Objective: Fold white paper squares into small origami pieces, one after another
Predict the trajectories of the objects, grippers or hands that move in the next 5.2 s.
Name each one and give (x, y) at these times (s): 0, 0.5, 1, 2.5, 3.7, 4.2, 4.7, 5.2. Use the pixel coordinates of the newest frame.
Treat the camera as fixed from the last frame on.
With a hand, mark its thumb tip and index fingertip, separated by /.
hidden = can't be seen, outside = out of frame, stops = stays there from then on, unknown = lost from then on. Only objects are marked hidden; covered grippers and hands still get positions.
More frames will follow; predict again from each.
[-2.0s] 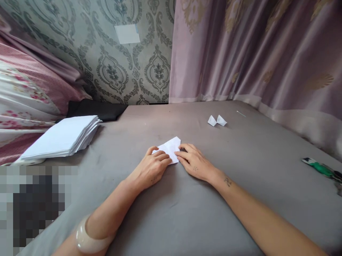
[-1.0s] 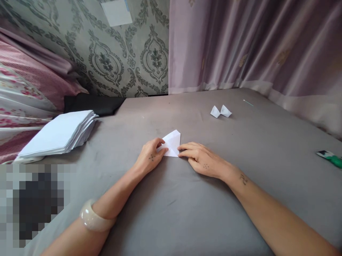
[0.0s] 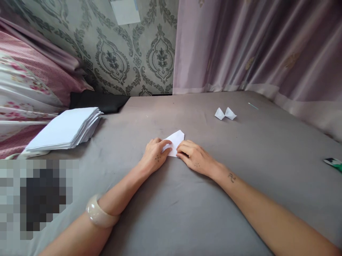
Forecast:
left hand: (170, 148)/(172, 144) (163, 148)/(168, 143) (167, 149)/(171, 150) (176, 153)/(178, 152) (176, 153)/(178, 153) (176, 153)/(178, 152) (173, 149)/(173, 131) (175, 151)/(173, 143)
right hand: (179, 154)/(177, 157) (178, 154)/(172, 154) (176, 152)/(173, 154) (187, 141)/(184, 135) (187, 142)/(184, 135) (188, 142)/(183, 139) (186, 143)/(177, 142) (188, 143)/(181, 143)

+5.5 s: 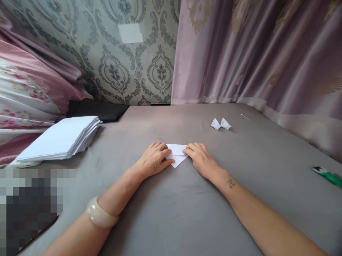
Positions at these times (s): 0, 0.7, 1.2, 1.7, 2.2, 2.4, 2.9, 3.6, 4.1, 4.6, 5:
left hand: (174, 161)/(172, 154) (168, 158)/(164, 160) (164, 150)/(161, 145) (167, 148)/(162, 144) (166, 154)/(166, 154) (165, 152)/(163, 154) (162, 157)/(162, 160) (161, 154)/(155, 159) (160, 154)/(154, 160) (160, 155)/(157, 158) (160, 155)/(157, 158)
right hand: (190, 153)/(182, 156) (194, 157)/(191, 159) (187, 151)/(189, 143) (191, 151)/(191, 145) (197, 153)/(192, 151) (198, 154)/(198, 155) (192, 156)/(189, 161) (192, 153)/(196, 160) stops

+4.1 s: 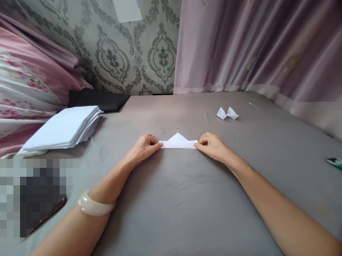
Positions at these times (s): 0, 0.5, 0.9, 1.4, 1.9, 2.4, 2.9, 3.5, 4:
white folded origami paper: (178, 142) (178, 142) (178, 143) (178, 142) (178, 142) (178, 142) (179, 142) (184, 144) (194, 147)
left hand: (163, 144)/(157, 150) (163, 145)/(159, 148) (163, 145)/(160, 149) (163, 146)/(169, 144) (171, 157)/(173, 152) (171, 157)/(169, 157) (172, 152)/(165, 153) (193, 150)/(192, 144) (186, 129)/(188, 134)
right hand: (196, 144)/(200, 150) (195, 144)/(200, 150) (196, 145)/(200, 150) (197, 147)/(190, 149) (177, 158)/(175, 146) (188, 155)/(188, 149) (206, 149)/(198, 151) (209, 142)/(201, 141) (214, 136)/(205, 132)

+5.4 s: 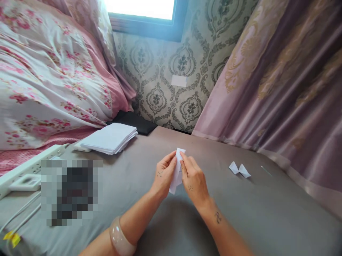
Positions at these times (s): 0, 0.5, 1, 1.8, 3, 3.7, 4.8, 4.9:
white folded origami paper: (178, 171) (181, 173) (182, 175) (187, 180) (190, 181) (193, 183) (184, 180) (184, 180)
left hand: (179, 157)/(180, 152) (183, 160)/(181, 153) (185, 163)/(184, 155) (189, 166)/(189, 158) (191, 168)/(191, 159) (193, 169)/(192, 160) (184, 159)/(185, 160) (184, 159)/(184, 160)
right hand: (183, 163)/(180, 152) (186, 166)/(183, 155) (189, 164)/(185, 157) (194, 162)/(188, 158) (193, 160)/(191, 160) (194, 160)/(190, 162) (185, 167)/(182, 163) (185, 166)/(181, 164)

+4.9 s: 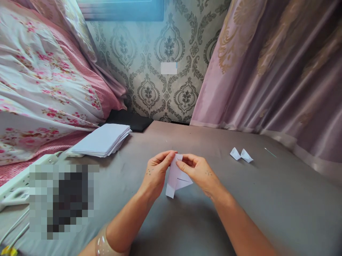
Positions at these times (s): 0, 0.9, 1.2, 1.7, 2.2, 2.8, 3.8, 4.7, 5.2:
white folded origami paper: (177, 176) (178, 178) (177, 180) (176, 181) (176, 180) (173, 184) (179, 185) (188, 199) (195, 201)
left hand: (175, 154)/(177, 154) (177, 156)/(176, 156) (175, 156)/(176, 155) (174, 155)/(174, 156) (173, 156)/(173, 157) (177, 156)/(177, 155) (179, 159)/(177, 163) (189, 173)/(186, 176) (192, 176)/(193, 175)
right hand: (176, 162)/(174, 159) (177, 162)/(176, 155) (176, 163)/(174, 155) (175, 163)/(172, 154) (177, 165)/(171, 153) (182, 169)/(174, 153) (177, 161)/(175, 165) (185, 175)/(186, 178) (195, 180)/(194, 179)

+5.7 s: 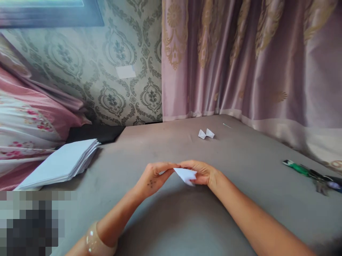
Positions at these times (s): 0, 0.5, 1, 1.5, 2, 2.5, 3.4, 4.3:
white folded origami paper: (185, 175) (178, 170) (176, 170) (169, 172) (153, 164) (151, 167) (153, 167) (155, 167)
left hand: (176, 170)/(182, 167) (180, 174)/(180, 177) (178, 173)/(178, 172) (162, 159)/(162, 160) (147, 152)/(147, 151) (147, 152)/(148, 149) (151, 154)/(152, 149) (153, 155)/(153, 149)
right hand: (177, 165)/(177, 168) (177, 158)/(182, 155) (177, 160)/(182, 158) (173, 163)/(170, 159) (155, 154)/(149, 147) (154, 154)/(149, 150) (154, 151)/(150, 148) (153, 149)/(152, 150)

